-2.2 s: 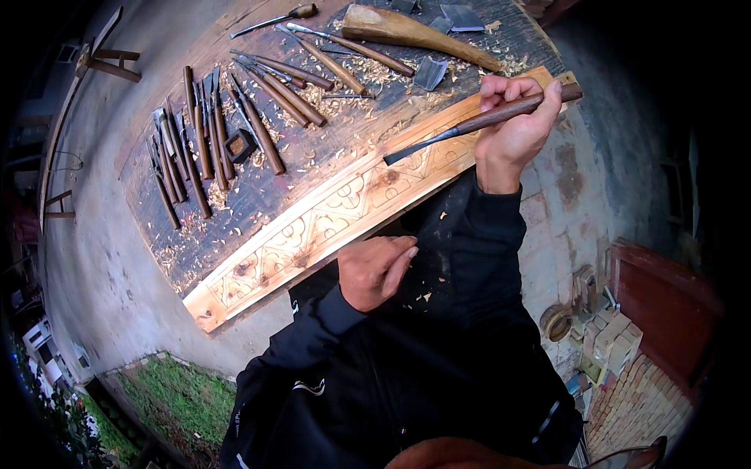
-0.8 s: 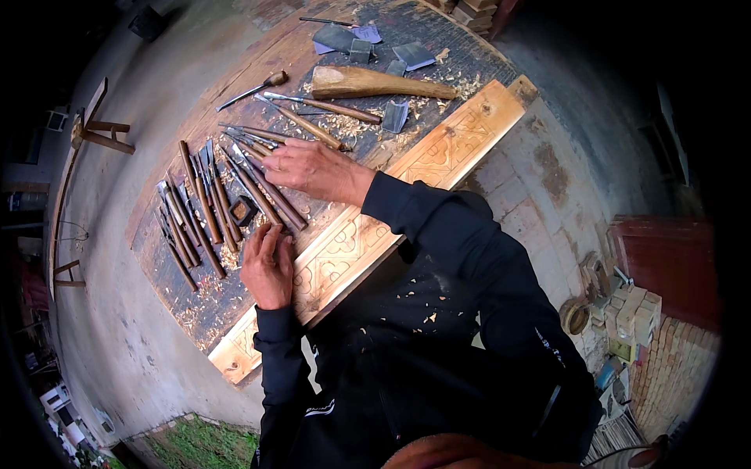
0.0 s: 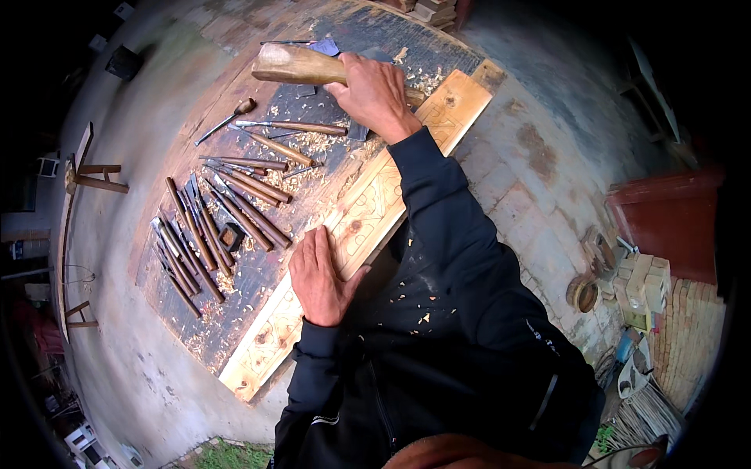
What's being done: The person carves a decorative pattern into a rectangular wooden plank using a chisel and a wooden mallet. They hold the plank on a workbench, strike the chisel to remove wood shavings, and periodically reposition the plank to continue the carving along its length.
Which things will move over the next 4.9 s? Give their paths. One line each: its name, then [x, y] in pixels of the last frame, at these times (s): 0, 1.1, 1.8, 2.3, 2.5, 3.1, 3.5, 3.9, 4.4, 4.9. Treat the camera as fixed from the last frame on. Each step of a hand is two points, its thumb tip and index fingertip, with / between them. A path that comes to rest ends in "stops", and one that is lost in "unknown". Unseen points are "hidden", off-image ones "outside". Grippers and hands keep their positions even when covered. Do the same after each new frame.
wooden mallet: [329, 73] [451, 100] [446, 102] [453, 102] [456, 104] [448, 110] [448, 108] [446, 111] [451, 111] [444, 120]
long gouge with dark brown handle: [293, 125] [293, 125] [293, 125] [295, 111] [177, 90] [160, 264] [174, 254] [175, 250] [187, 239] [299, 171]
patterned wooden plank: [358, 223] [327, 259] [344, 262] stops
left hand: [364, 269]/[321, 227] [319, 315]/[286, 274] [263, 140]/[272, 128] [262, 116]/[273, 101] [176, 121]/[170, 113] [183, 245]/[183, 242] [193, 242]/[194, 239] [192, 241]/[194, 237] [223, 225]/[222, 217] [358, 188]/[357, 182]
right hand: [330, 82]/[345, 68] [443, 104]/[422, 104] [446, 99]/[418, 102] [451, 92]/[424, 99] [456, 91]/[428, 98] [464, 88]/[435, 95] [458, 92]/[432, 97] [454, 90]/[425, 97] [454, 86]/[439, 98] [456, 85]/[442, 95]

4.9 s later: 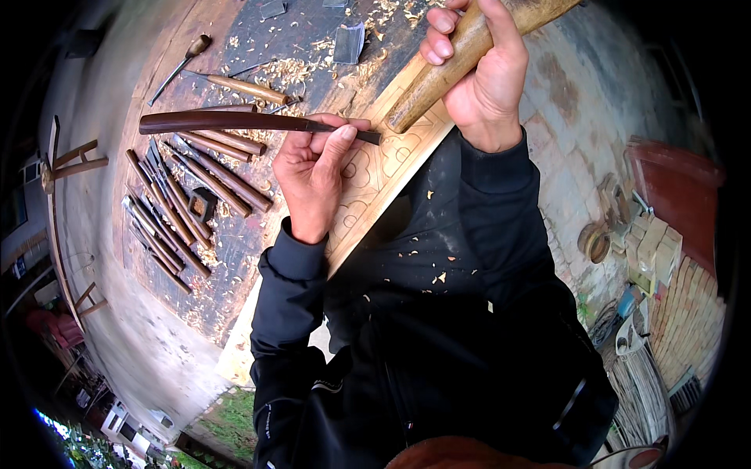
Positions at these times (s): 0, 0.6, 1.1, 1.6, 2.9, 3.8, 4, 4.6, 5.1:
wooden mallet: [469, 38] [465, 42] [538, 51] hidden [586, 67] [585, 76] [593, 82] [681, 105] [632, 34]
long gouge with dark brown handle: [261, 121] [261, 123] [294, 82] [396, 80] [270, 105] [277, 101] [309, 76] [426, 74] [428, 83]
left hand: [346, 130]/[345, 121] [356, 134]/[353, 126] [371, 129]/[365, 122] [396, 134]/[383, 128] [363, 122]/[363, 114] [369, 124]/[369, 119] [379, 125]/[377, 117] [397, 126]/[399, 118] [391, 129]/[389, 120]
right hand: outside/[464, 5] outside/[452, 5] [472, 3]/outside unknown

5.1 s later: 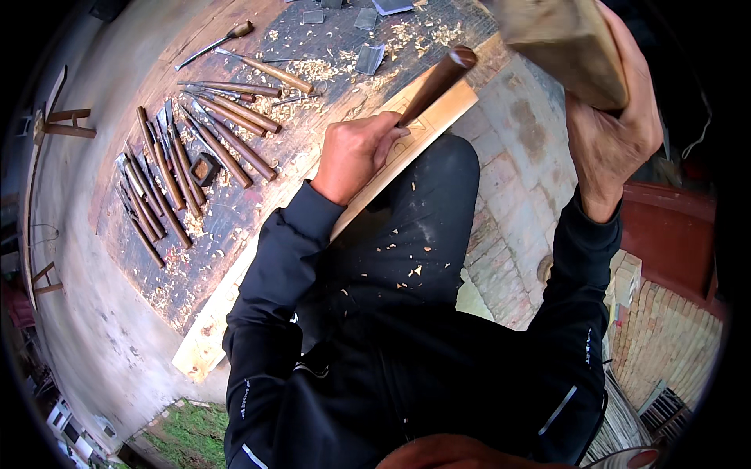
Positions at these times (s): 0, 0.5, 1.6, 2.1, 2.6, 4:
wooden mallet: [569, 53] [488, 165] [534, 153] [619, 127] [639, 169] [470, 150]
long gouge with dark brown handle: [427, 95] [321, 60] [449, 89] [468, 122] [373, 56] [411, 77]
left hand: [392, 127]/[392, 120] [374, 113]/[372, 104] [403, 130]/[405, 121] [401, 136]/[408, 129] [384, 114]/[386, 109] [399, 127]/[400, 119]
right hand: [562, 60]/[576, 15] [465, 172]/[469, 162] [509, 160]/[515, 143] [613, 131]/[641, 108] [591, 141]/[621, 127] [447, 171]/[458, 150]

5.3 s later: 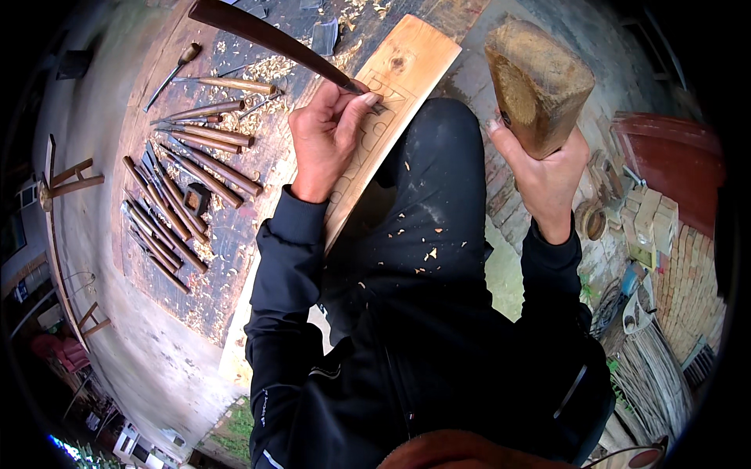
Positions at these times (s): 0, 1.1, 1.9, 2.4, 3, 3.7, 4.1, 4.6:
wooden mallet: [534, 96] [514, 93] outside outside [509, 132] [491, 138] [491, 136] [563, 103]
long gouge with dark brown handle: [296, 52] [296, 51] [368, 68] [376, 87] [303, 27] [343, 26] [353, 27] [462, 69]
left hand: [366, 97]/[362, 95] [368, 99]/[361, 97] [384, 106]/[374, 109] [388, 107]/[375, 109] [363, 81]/[366, 82] [379, 93]/[377, 92] [383, 94]/[377, 90] [399, 109]/[398, 99]
right hand: [492, 122]/[511, 101] [475, 125]/[495, 88] unknown

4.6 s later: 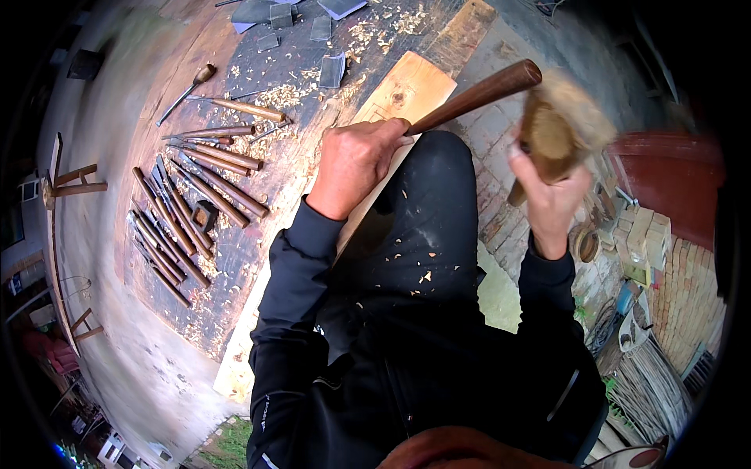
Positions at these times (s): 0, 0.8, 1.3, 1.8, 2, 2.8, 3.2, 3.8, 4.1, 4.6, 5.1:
wooden mallet: [552, 135] [689, 123] [583, 76] [492, 169] [470, 172] [471, 172] [553, 160] [599, 144] [597, 152] [648, 206] [494, 179]
long gouge with dark brown handle: [461, 104] [469, 112] [471, 107] [351, 56] [387, 68] [462, 103] [469, 101] [479, 148] [481, 151] [486, 152] [262, 103]
left hand: [403, 141]/[403, 132] [405, 140]/[408, 136] [404, 139]/[404, 132] [380, 122]/[386, 124] [395, 128]/[394, 123] [406, 140]/[407, 129] [406, 140]/[410, 131] [409, 151]/[419, 140] [411, 149]/[421, 141] [409, 148]/[420, 140] [312, 118]/[299, 106]
right hand: [523, 151]/[537, 125] [628, 96]/[654, 79] [589, 109]/[611, 62] [463, 187]/[471, 167] [448, 189]/[454, 174] [449, 188]/[456, 174] [520, 163]/[531, 151] [617, 165]/[653, 153] [627, 175]/[655, 158] [614, 168]/[642, 156] [480, 170]/[471, 138]

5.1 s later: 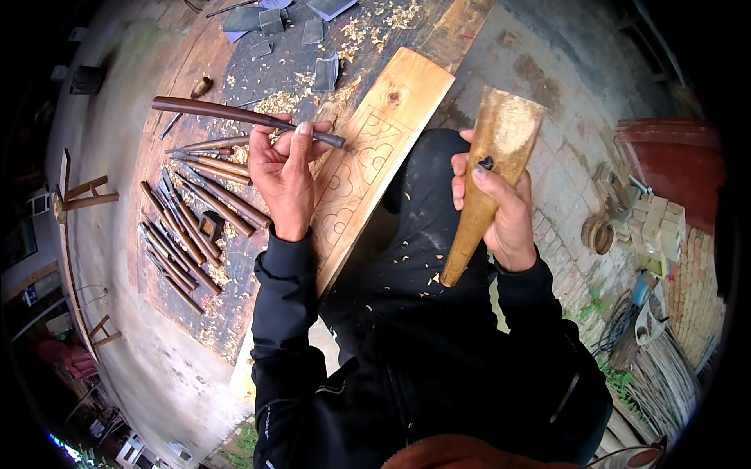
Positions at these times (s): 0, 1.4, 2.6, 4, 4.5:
wooden mallet: [493, 176] [466, 169] outside [438, 141] [441, 145]
long gouge with dark brown handle: [250, 117] [263, 117] [328, 90] [149, 266] [165, 221]
left hand: [301, 127]/[288, 116] [329, 135]/[323, 131] [361, 137]/[347, 136] [175, 233]/[175, 236] [206, 199]/[206, 192]
right hand: [478, 168]/[467, 133] [446, 173]/[442, 142] unknown

